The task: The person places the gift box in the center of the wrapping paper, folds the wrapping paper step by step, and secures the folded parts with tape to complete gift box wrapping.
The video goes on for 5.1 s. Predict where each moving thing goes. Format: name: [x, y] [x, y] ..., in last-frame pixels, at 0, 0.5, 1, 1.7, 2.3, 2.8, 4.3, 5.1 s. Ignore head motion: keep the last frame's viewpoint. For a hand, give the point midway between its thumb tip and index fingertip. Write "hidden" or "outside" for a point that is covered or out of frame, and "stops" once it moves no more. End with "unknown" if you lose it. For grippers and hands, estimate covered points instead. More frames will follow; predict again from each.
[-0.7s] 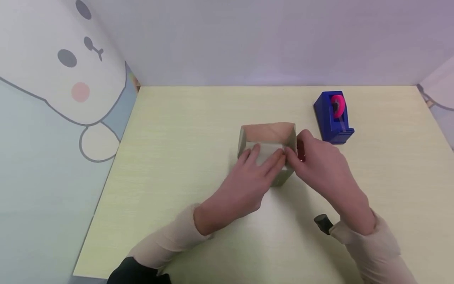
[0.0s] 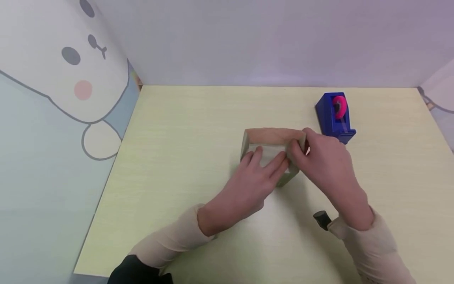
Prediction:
right hand: [303, 150] [303, 158] [302, 146] [305, 141] [305, 157] [303, 162] [305, 154] [303, 156]

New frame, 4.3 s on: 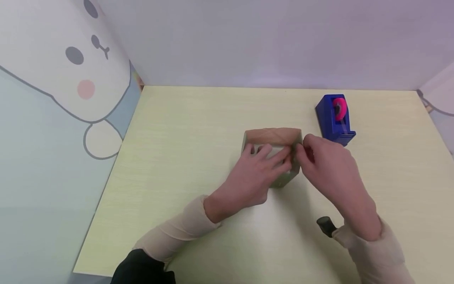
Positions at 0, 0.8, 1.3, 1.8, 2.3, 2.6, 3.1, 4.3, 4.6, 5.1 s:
left hand: [280, 169] [279, 168] [271, 171] [268, 175] [266, 179] [243, 167] [242, 171] [246, 140] [244, 146] [243, 157]
right hand: [306, 155] [303, 156] [301, 156] [287, 163] [275, 166] [273, 165] [268, 166] stops

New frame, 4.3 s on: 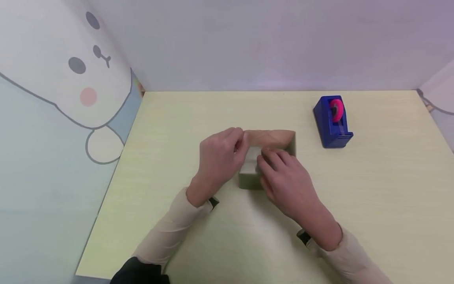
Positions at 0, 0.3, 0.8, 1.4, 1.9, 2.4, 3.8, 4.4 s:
left hand: [240, 142] [238, 148] [239, 159] [239, 157] [240, 161] [244, 157] [236, 162] [237, 162]
right hand: [263, 168] [263, 169] [263, 169] [263, 169] [257, 166] [246, 166] stops

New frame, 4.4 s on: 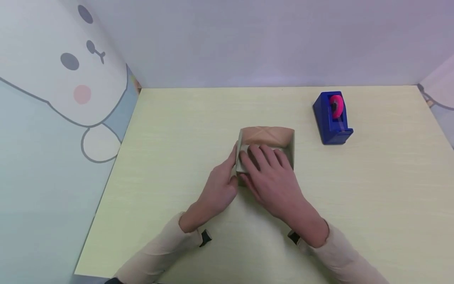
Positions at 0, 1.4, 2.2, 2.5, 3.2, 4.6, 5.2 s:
left hand: [236, 160] [234, 166] [237, 154] [237, 150] [232, 139] [256, 171] [263, 171]
right hand: [242, 165] [253, 169] [253, 170] [253, 170] [253, 170] [291, 156] [292, 165]

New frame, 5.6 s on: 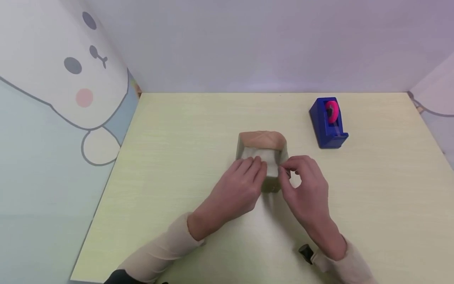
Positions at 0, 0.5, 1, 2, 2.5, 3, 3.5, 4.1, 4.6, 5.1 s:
left hand: [263, 172] [271, 173] stops
right hand: [286, 170] [292, 164] [291, 157] [287, 154] [287, 152] [280, 150] [276, 150] [275, 154] [270, 152] [267, 149]

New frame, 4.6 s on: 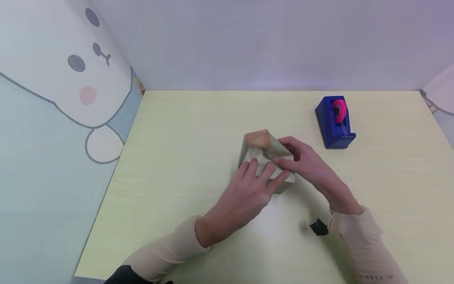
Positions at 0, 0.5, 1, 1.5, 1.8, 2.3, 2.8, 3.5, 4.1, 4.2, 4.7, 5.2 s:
left hand: [277, 175] [276, 175] [276, 175] [277, 176] [276, 176] [272, 173] [268, 173] stops
right hand: [275, 152] [272, 149] [274, 152] [278, 154] [283, 158] [288, 158] [277, 155] [287, 156] [284, 155] [280, 155] stops

